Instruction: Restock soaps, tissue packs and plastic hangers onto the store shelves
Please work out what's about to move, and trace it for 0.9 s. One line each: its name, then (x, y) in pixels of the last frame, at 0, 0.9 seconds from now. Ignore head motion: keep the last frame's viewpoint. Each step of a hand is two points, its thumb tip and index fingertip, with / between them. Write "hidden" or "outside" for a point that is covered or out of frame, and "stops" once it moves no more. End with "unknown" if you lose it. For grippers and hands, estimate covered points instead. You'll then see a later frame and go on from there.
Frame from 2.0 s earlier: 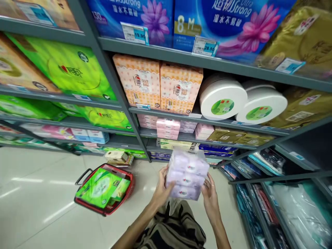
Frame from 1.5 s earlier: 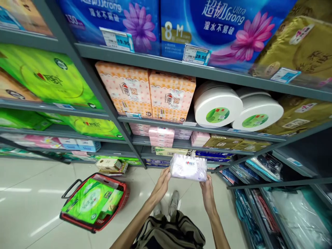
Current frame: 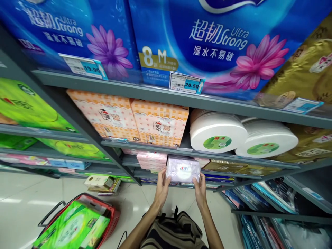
purple tissue pack: (183, 170) (180, 163)
right hand: (195, 177)/(197, 173) (186, 168)/(190, 166)

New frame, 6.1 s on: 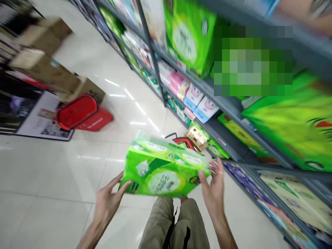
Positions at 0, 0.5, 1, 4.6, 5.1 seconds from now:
large green tissue pack with white oval: (165, 173) outside hidden outside (27, 130)
left hand: (132, 178)/(127, 170) outside/(79, 220) unknown
right hand: (202, 171)/(216, 159) outside unknown

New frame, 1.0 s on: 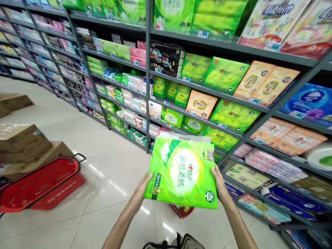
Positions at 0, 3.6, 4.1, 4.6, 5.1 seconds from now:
large green tissue pack with white oval: (183, 172) (152, 140) (164, 145) (176, 149) (181, 143)
right hand: (211, 169)/(210, 162) (181, 134)/(176, 136) unknown

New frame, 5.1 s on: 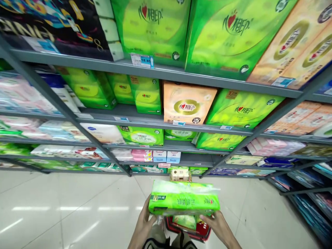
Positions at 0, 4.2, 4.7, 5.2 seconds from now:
large green tissue pack with white oval: (184, 199) (188, 145) (185, 141) (184, 141)
left hand: (159, 210)/(153, 195) (168, 152)/(163, 141) (167, 145)/(164, 136) unknown

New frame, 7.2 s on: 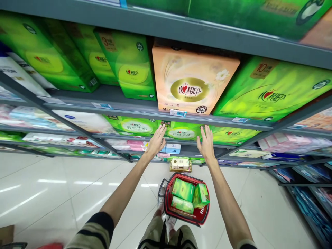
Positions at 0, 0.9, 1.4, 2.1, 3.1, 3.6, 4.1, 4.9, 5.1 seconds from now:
left hand: (165, 140)/(166, 129) (162, 130)/(161, 135) (170, 135)/(162, 125) (167, 137)/(164, 125) (115, 123)/(118, 117) (111, 123)/(115, 116) (109, 121)/(115, 116) stops
right hand: (199, 139)/(201, 128) (201, 132)/(203, 135) (191, 137)/(202, 129) (189, 139)/(198, 129) (142, 124)/(146, 120) (148, 128)/(145, 119) (154, 126)/(150, 119) (153, 123)/(149, 120) (152, 123)/(149, 120)

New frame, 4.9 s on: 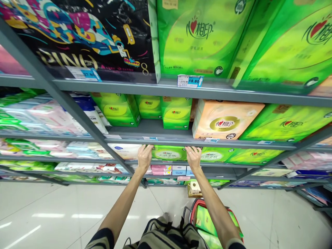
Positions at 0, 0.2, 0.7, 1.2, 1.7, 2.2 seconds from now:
left hand: (150, 149)/(154, 146) (151, 149)/(154, 145) (156, 164)/(158, 155) (202, 172)/(210, 167) (221, 190)/(222, 181) outside
right hand: (188, 150)/(184, 147) (188, 150)/(184, 147) (185, 176)/(183, 168) outside outside outside

